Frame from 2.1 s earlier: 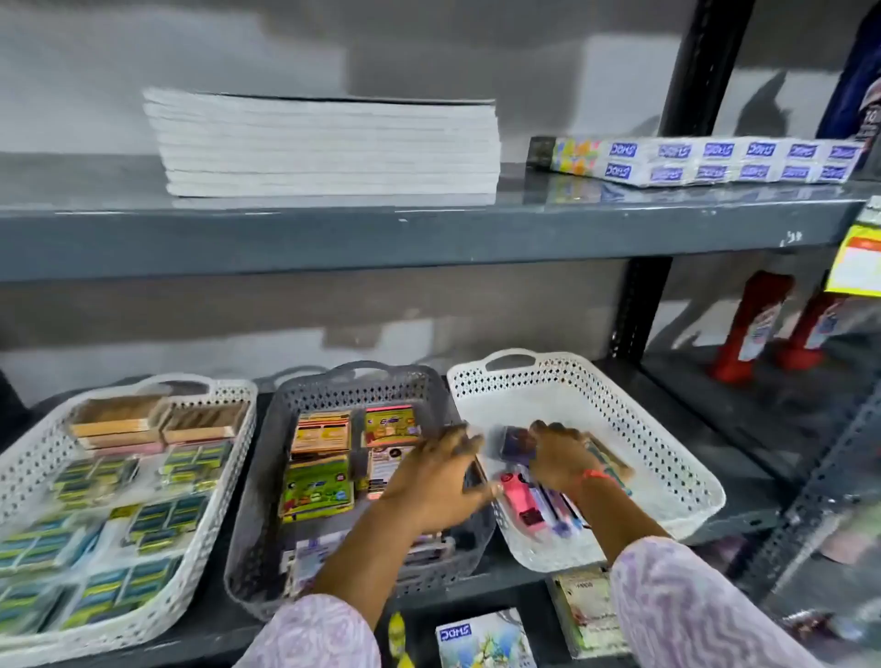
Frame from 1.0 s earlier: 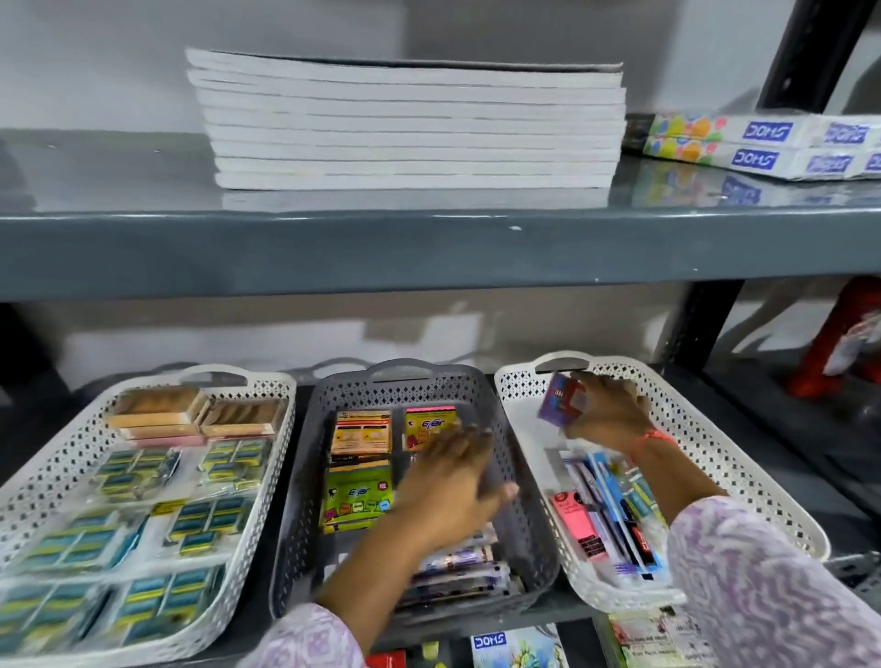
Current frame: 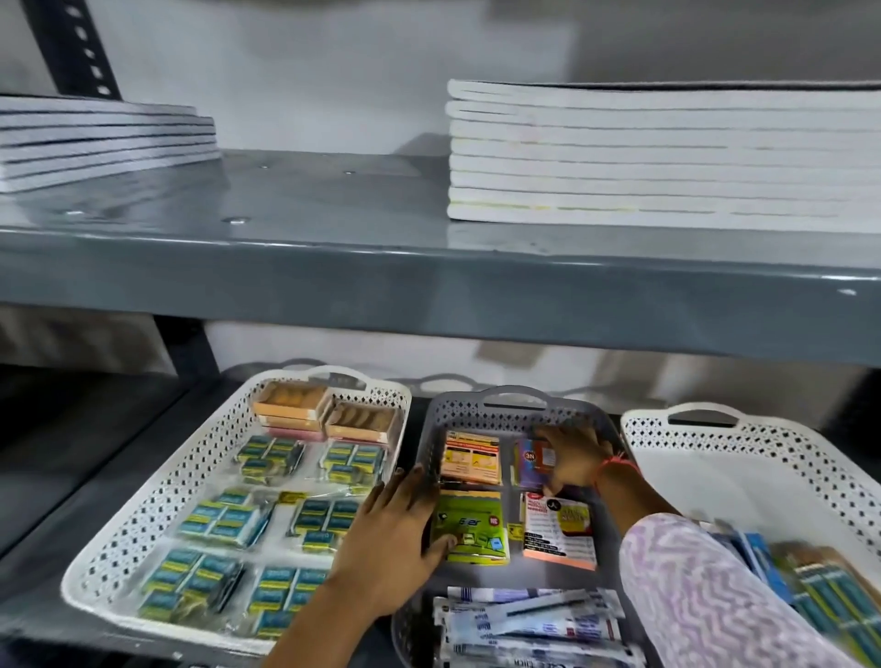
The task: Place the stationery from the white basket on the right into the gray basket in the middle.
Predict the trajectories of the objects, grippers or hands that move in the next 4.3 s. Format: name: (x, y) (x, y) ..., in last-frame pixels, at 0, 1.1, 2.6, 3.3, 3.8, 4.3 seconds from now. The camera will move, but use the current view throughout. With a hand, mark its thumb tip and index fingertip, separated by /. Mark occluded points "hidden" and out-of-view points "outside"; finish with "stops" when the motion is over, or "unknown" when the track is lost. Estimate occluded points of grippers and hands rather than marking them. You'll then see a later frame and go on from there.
purple sticky note pack: (534, 461) (555, 475) stops
white and purple pen pack: hidden hidden (760, 632) (619, 521) (559, 642) (559, 642)
left hand: (468, 536)/(443, 474) (466, 540)/(454, 499) (456, 535)/(446, 500) (456, 534)/(443, 486) stops
right hand: (547, 493)/(532, 429) (720, 539)/(737, 541) (753, 564)/(765, 574) (606, 523)/(604, 522) (606, 544)/(604, 544) (773, 593)/(776, 594)

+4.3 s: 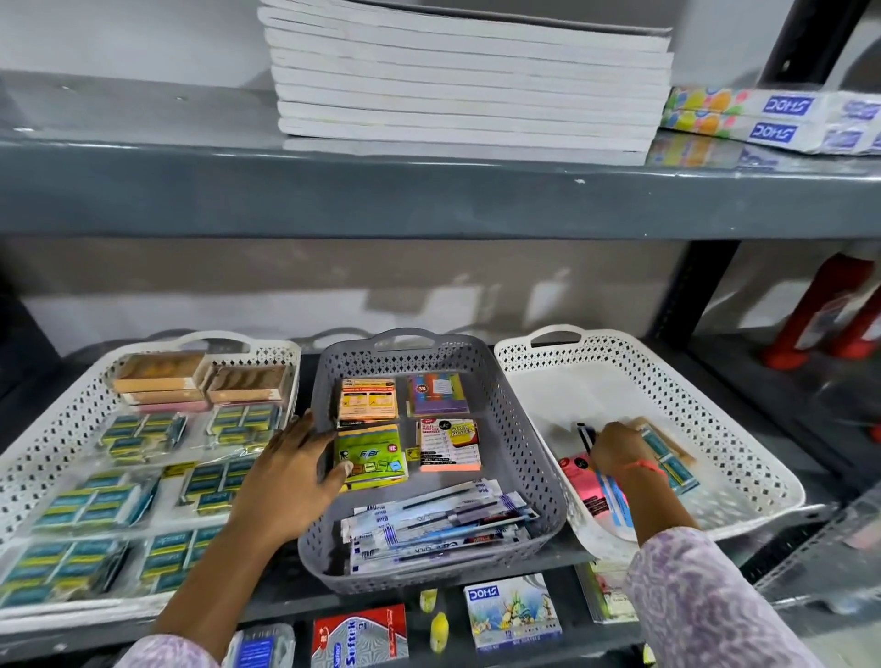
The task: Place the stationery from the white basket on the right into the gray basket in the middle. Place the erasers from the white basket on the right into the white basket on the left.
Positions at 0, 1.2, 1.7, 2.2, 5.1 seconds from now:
pink sticky note pack: (582, 483) (582, 483) (582, 483) (592, 489) (446, 439)
blue and black pen packs: (606, 478) (580, 413) (444, 527) (454, 520) (454, 520)
teal eraser pack: (669, 461) (669, 461) (669, 461) (669, 461) (552, 371)
left hand: (350, 461)/(334, 424) (350, 460)/(338, 431) (351, 460)/(338, 434) (351, 459)/(341, 432) (330, 483)/(306, 433)
right hand: (605, 454)/(608, 456) (566, 391)/(580, 413) (446, 517)/(429, 517) (582, 494)/(597, 487) (555, 369)/(559, 351)

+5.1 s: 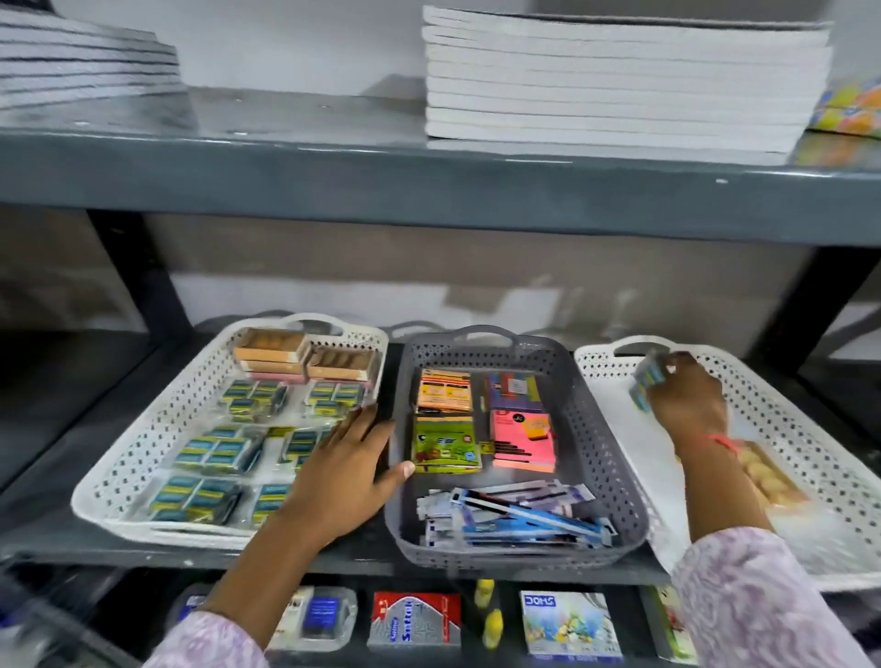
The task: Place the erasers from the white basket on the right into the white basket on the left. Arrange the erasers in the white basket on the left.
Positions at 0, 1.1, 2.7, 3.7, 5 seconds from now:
teal eraser pack: (647, 380) (315, 444) stops
tan eraser box: (768, 475) hidden (651, 341) (323, 350) (341, 349)
left hand: (419, 459)/(397, 412) (303, 491)/(278, 480) (326, 498)/(299, 469) (259, 490)/(250, 502) (303, 371)/(313, 389)
right hand: (650, 379)/(655, 361) (329, 416)/(318, 418) (644, 355)/(672, 355) (339, 356)/(337, 329) (322, 395)/(340, 388)

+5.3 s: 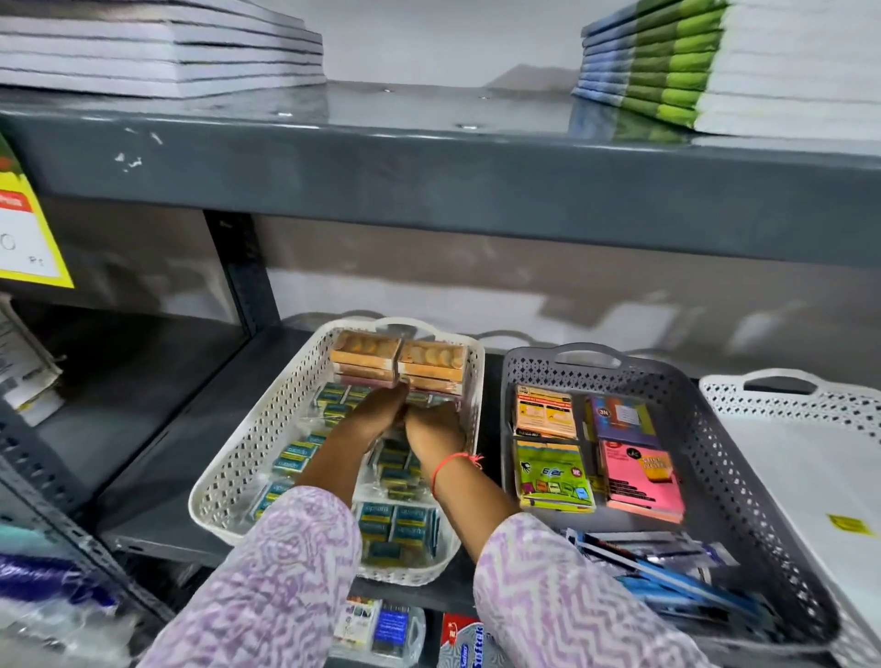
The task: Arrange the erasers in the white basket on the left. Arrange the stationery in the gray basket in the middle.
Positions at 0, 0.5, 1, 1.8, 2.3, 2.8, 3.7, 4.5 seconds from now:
blue and black pen packs: (663, 574) (663, 574) (663, 574) (663, 574) (663, 574) (663, 574) (644, 584) hidden
bunch of white pen packs: (658, 567) (658, 567) (658, 567) (658, 567) (658, 567) (658, 567) (627, 584) (605, 564)
left hand: (404, 378)/(419, 413) (407, 375)/(396, 401) (512, 356)/(528, 381) (555, 425)/(550, 441) (647, 436)/(624, 451) (663, 438)/(641, 457) (601, 502)/(576, 572) (596, 486)/(549, 492)
right hand: (406, 403)/(432, 408) (423, 425)/(429, 422) (548, 395)/(535, 392) (595, 464)/(592, 469) (659, 482)/(647, 474) (659, 482)/(648, 473) (636, 567)/(608, 539) (653, 572)/(616, 517)

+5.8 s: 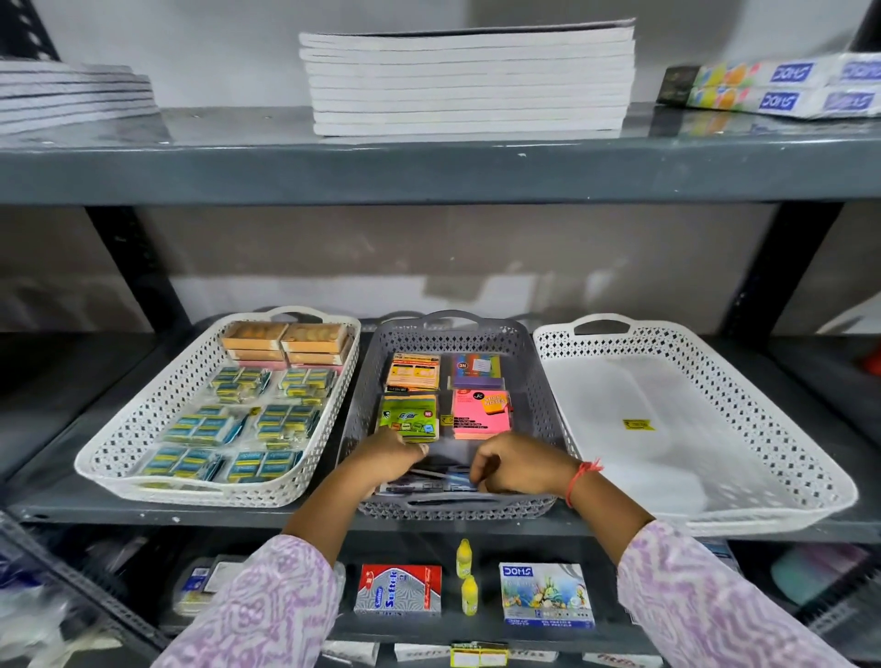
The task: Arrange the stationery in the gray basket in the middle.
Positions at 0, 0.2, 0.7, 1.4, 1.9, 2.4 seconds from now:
left hand: (426, 446)/(409, 471) (424, 458)/(403, 470) (414, 459)/(405, 462) (410, 460)/(415, 464) (424, 465)/(419, 459) (419, 426)/(410, 439)
right hand: (482, 486)/(471, 480) (481, 464)/(482, 469) (492, 457)/(496, 467) (491, 459)/(490, 463) (503, 484)/(498, 473) (504, 441)/(507, 463)

